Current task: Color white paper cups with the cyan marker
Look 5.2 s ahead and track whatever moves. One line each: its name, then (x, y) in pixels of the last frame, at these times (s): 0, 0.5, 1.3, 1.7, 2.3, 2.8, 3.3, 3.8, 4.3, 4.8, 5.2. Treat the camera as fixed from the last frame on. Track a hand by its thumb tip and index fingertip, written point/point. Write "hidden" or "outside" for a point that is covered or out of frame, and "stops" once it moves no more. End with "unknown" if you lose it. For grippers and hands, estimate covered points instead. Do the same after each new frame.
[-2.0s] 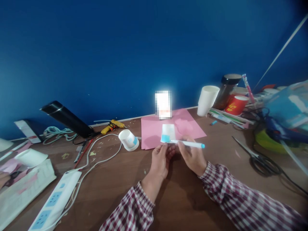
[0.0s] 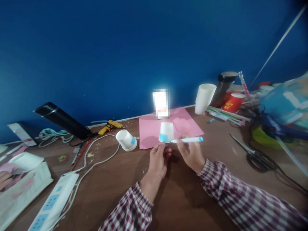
white marker with cyan end: (187, 140) (188, 139) (189, 138) (191, 139) (185, 141) (185, 142) (184, 145) (189, 147) (189, 140) stops
right hand: (179, 139)/(178, 141) (179, 138)/(179, 140) (181, 137)/(180, 139) (183, 136)/(182, 141) (175, 140)/(179, 130) (176, 139)/(178, 133) (178, 140)/(175, 138) (181, 141)/(178, 135) (179, 141)/(178, 141) stops

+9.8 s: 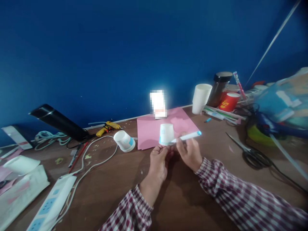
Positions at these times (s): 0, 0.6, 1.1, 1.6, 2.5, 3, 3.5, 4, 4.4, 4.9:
white marker with cyan end: (186, 137) (184, 137) (186, 136) (186, 136) (196, 136) (185, 139) (184, 140) (189, 141) (188, 141) (185, 141)
left hand: (171, 145)/(168, 145) (169, 144)/(166, 145) (170, 145)/(167, 145) (168, 144)/(165, 145) (164, 143)/(162, 144) (161, 144)/(161, 143) (168, 143)/(167, 144) (165, 142)/(163, 145) (167, 143)/(166, 145) (168, 143)/(167, 145)
right hand: (178, 139)/(177, 139) (177, 139)/(176, 139) (178, 138)/(177, 139) (178, 138)/(177, 139) (186, 133)/(182, 136) (175, 137)/(177, 131) (172, 140)/(177, 131) (183, 135)/(180, 129) (179, 140)/(175, 138) (176, 140)/(175, 141)

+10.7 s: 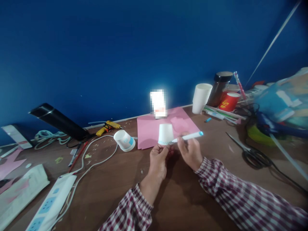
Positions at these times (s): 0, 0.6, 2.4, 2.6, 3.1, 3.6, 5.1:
white marker with cyan end: (187, 137) (186, 137) (181, 140) (184, 137) (185, 137) (185, 137) (194, 135)
left hand: (171, 144)/(168, 146) (170, 144)/(166, 146) (159, 142)/(158, 144) (162, 143)/(161, 143) (168, 143)/(168, 144) (168, 143)/(166, 144) (165, 142)/(165, 144)
right hand: (179, 137)/(178, 138) (178, 137)/(177, 139) (170, 146)/(176, 127) (174, 139)/(179, 127) (173, 139)/(180, 127) (173, 140)/(181, 127) (183, 135)/(179, 133)

